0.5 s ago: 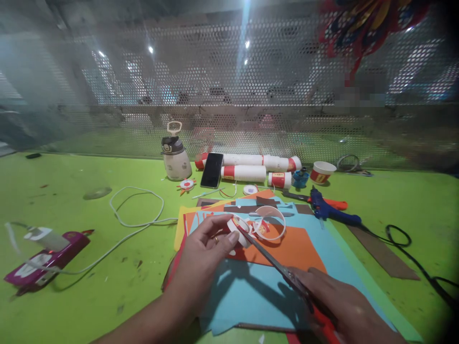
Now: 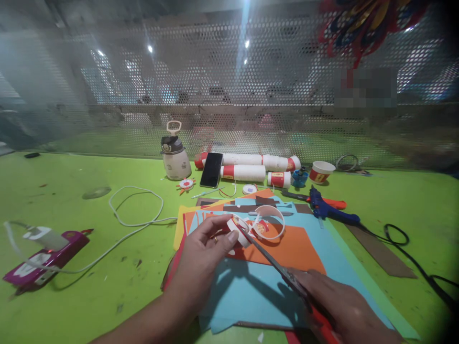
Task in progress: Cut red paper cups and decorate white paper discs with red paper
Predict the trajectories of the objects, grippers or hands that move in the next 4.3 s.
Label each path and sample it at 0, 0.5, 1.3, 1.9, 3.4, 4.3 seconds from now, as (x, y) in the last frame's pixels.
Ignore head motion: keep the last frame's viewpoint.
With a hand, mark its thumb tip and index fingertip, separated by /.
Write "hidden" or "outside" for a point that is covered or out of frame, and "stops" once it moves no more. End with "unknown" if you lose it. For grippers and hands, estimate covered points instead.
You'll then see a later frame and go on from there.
right hand: (295, 314)/(278, 279) (297, 312)/(279, 284) (295, 308)/(279, 285) (295, 310)/(280, 282) (293, 315)/(276, 279) (293, 326)/(275, 278)

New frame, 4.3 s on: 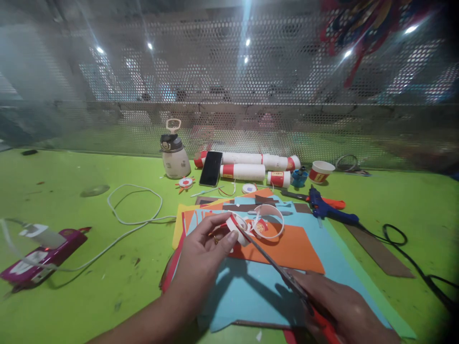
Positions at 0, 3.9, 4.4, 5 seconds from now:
right hand: (291, 325)/(274, 277) (295, 314)/(280, 277) stops

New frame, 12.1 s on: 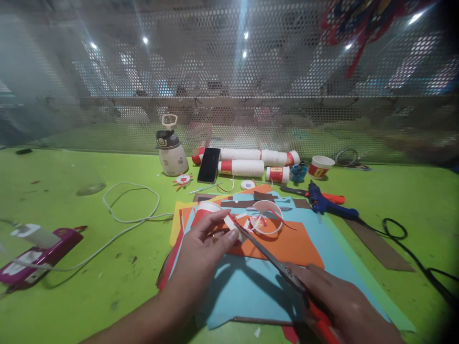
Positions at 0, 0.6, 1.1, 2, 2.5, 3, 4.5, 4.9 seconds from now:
right hand: (296, 302)/(278, 272) (296, 312)/(278, 273) unknown

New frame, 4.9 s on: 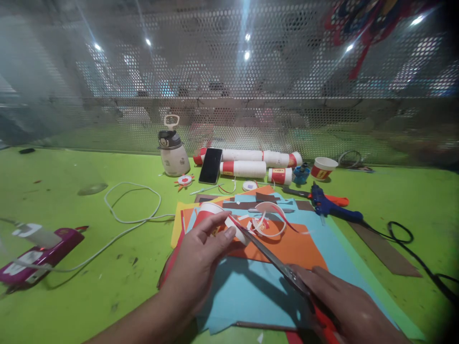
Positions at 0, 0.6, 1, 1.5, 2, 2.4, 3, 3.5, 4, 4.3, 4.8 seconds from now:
left hand: (238, 225)/(234, 213) (240, 227)/(237, 215) (239, 228)/(235, 215) (240, 231)/(236, 215) (240, 230)/(235, 215) (242, 231)/(233, 213) (245, 234)/(235, 215) stops

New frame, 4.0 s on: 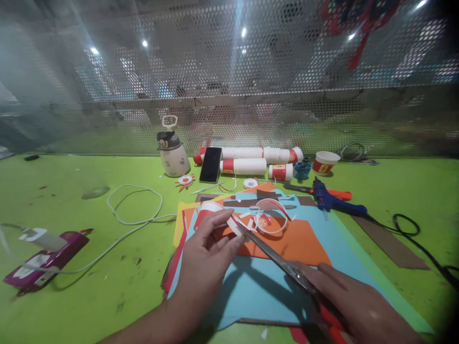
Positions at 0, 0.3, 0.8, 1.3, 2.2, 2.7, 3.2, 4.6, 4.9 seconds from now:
red-handled scissors: (299, 277) (299, 277) (299, 278) (300, 279) (323, 257) (340, 242) (348, 234) (354, 262) (343, 284)
white and red paper cup base: (236, 226) (236, 227) (236, 227) (237, 228) (239, 231) (232, 228) (239, 242) (240, 228) (237, 229)
left hand: (245, 232)/(234, 214) (245, 233)/(233, 214) (246, 233)/(234, 215) (247, 235)/(235, 216) (231, 225)/(235, 212) (226, 217)/(234, 215) (230, 225)/(249, 218) (250, 241)/(251, 206) (248, 249)/(250, 209)
right hand: (315, 303)/(290, 273) (316, 302)/(290, 273) (315, 302)/(289, 272) (315, 301)/(288, 270) (315, 265)/(302, 258) (336, 246)/(318, 222) (338, 241)/(328, 224) (339, 276)/(327, 270) (335, 299)/(315, 273)

